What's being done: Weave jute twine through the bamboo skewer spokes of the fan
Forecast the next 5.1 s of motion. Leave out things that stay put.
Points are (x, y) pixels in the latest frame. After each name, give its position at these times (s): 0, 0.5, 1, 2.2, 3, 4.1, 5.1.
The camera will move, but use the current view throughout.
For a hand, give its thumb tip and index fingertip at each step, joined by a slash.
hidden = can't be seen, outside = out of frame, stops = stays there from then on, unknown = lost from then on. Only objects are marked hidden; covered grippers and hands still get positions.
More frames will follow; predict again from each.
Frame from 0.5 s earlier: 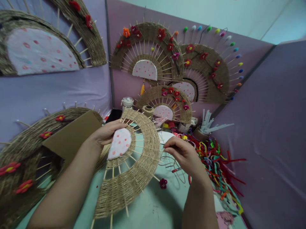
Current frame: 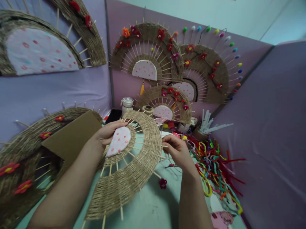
half-woven jute and bamboo fan: (129, 162) (124, 169) (127, 176) (135, 185) (140, 183) (138, 184) (149, 192)
jute twine strand: (165, 148) (167, 141) (165, 146) (169, 147) (171, 138) stops
left hand: (128, 126)/(129, 124) (130, 130)/(133, 125) (134, 134)/(138, 127) (146, 146)/(153, 137) (145, 145)/(152, 136) (148, 150)/(155, 140) (157, 160)/(165, 155)
right hand: (162, 143)/(161, 145) (170, 137)/(170, 142) (165, 144)/(166, 147) (169, 144)/(170, 145) (171, 138)/(171, 141) (174, 138)/(173, 140) (174, 138)/(173, 140)

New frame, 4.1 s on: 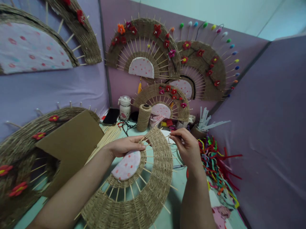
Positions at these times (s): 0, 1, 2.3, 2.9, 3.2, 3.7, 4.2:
half-woven jute and bamboo fan: (136, 183) (146, 190) (147, 187) (148, 187) (153, 185) (160, 184) (154, 186)
jute twine strand: (170, 137) (170, 136) (172, 135) (171, 135) (172, 135) (174, 137) (162, 140)
left hand: (146, 149)/(153, 138) (154, 158)/(162, 153) (157, 153)/(164, 147) (158, 151)/(162, 146) (160, 149)/(163, 144) (164, 151)/(166, 147) (153, 134)/(153, 137)
right hand: (171, 136)/(170, 138) (171, 136)/(170, 138) (174, 137)/(172, 137) (175, 137)/(171, 137) (174, 135)/(172, 138) (174, 138)/(174, 142) (162, 141)/(164, 147)

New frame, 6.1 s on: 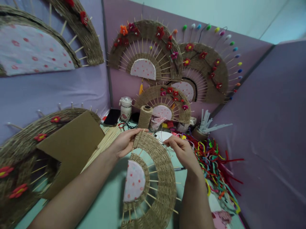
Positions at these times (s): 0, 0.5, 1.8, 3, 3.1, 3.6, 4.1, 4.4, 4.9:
half-woven jute and bamboo fan: (149, 180) (150, 177) (152, 169) (153, 157) (153, 157) (155, 153) (161, 143) (158, 139) (153, 134)
jute twine strand: (164, 142) (166, 142) (170, 140) (173, 136) (174, 137) (174, 136) (181, 134) stops
left hand: (141, 131)/(148, 131) (136, 128)/(142, 126) (127, 122)/(134, 118) (122, 119)/(128, 114) (122, 119)/(128, 114) (124, 118)/(130, 115) (151, 140)/(150, 138) (147, 136)/(147, 134) (142, 132)/(143, 130)
right hand: (168, 139)/(164, 146) (169, 139)/(165, 145) (177, 137)/(167, 143) (173, 136)/(175, 144) (173, 137)/(175, 144) (175, 137)/(172, 140) (182, 134)/(178, 135) (187, 132)/(179, 133) (181, 134)/(178, 134)

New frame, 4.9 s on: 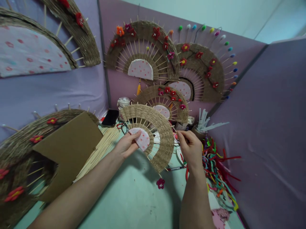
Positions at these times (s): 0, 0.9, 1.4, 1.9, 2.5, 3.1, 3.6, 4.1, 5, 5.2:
half-woven jute and bamboo fan: (151, 134) (152, 133) (143, 125) (138, 122) (135, 120) (128, 116) (121, 113) (120, 113) (131, 119) (133, 123)
jute twine strand: (176, 133) (177, 133) (174, 134) (171, 134) (166, 136) (161, 139) (154, 139) (155, 140) (159, 144) (159, 145)
left hand: (140, 132)/(141, 130) (139, 131)/(140, 128) (134, 127)/(134, 124) (129, 124)/(128, 120) (126, 123)/(126, 120) (119, 120)/(119, 116) (113, 117)/(112, 114) (114, 116)/(112, 114) (122, 119)/(121, 116) (124, 121)/(123, 116)
right hand: (178, 133)/(175, 134) (184, 133)/(175, 133) (177, 134)/(173, 135) (173, 135)/(170, 135) (169, 137)/(165, 135) (165, 138)/(162, 139) (155, 138)/(153, 141) (157, 138)/(157, 142) (161, 140)/(164, 144) (161, 142)/(161, 145)

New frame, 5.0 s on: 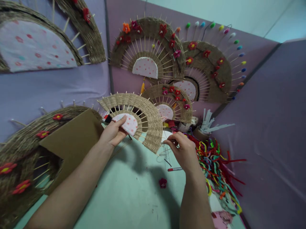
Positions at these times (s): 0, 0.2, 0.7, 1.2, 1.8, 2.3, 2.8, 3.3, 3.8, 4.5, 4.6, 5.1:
half-woven jute and bamboo fan: (135, 118) (137, 122) (143, 128) (142, 130) (144, 136) (144, 141) (143, 143) (142, 150) (140, 154) (136, 163) (137, 163) (125, 182)
jute twine strand: (164, 144) (163, 144) (167, 141) (168, 141) (170, 145) (172, 142) (173, 141) (173, 141) (174, 137) (173, 137) (172, 137) (157, 146)
left hand: (126, 117)/(126, 114) (128, 119)/(128, 114) (130, 121)/(131, 115) (131, 122)/(132, 118) (135, 124)/(137, 123) (137, 125)/(137, 125) (137, 127)/(136, 127) (136, 130)/(136, 129) (138, 133)/(136, 131) (137, 137)/(136, 133) (138, 137)/(137, 133) (127, 154)/(124, 152)
right hand: (166, 140)/(168, 143) (165, 141)/(165, 145) (168, 140)/(166, 143) (170, 140)/(169, 143) (172, 142)/(172, 146) (171, 141)/(172, 145) (175, 139)/(175, 141) (175, 140)/(173, 143) (177, 138)/(176, 138) (173, 138)/(172, 139) (172, 137)/(171, 139) (158, 144)/(160, 146)

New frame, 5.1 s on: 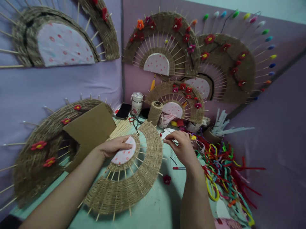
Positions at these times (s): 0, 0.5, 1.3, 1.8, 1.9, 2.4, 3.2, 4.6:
half-woven jute and bamboo fan: (131, 170) (127, 178) (127, 181) (130, 186) (131, 186) (132, 191) (138, 179) (137, 187)
jute twine strand: (164, 141) (161, 142) (160, 140) (159, 144) (160, 145) (164, 146) (160, 135) (160, 137)
left hand: (134, 146)/(131, 144) (130, 154)/(130, 150) (129, 157)/(130, 154) (132, 164)/(134, 159) (132, 166)/(136, 160) (133, 171)/(139, 164) (133, 158)/(136, 156) (132, 167)/(141, 160)
right hand: (164, 139)/(166, 141) (161, 141)/(162, 143) (161, 140)/(162, 141) (160, 143)/(162, 143) (161, 144)/(162, 143) (163, 146)/(165, 145) (158, 135)/(157, 139) (161, 136)/(161, 138)

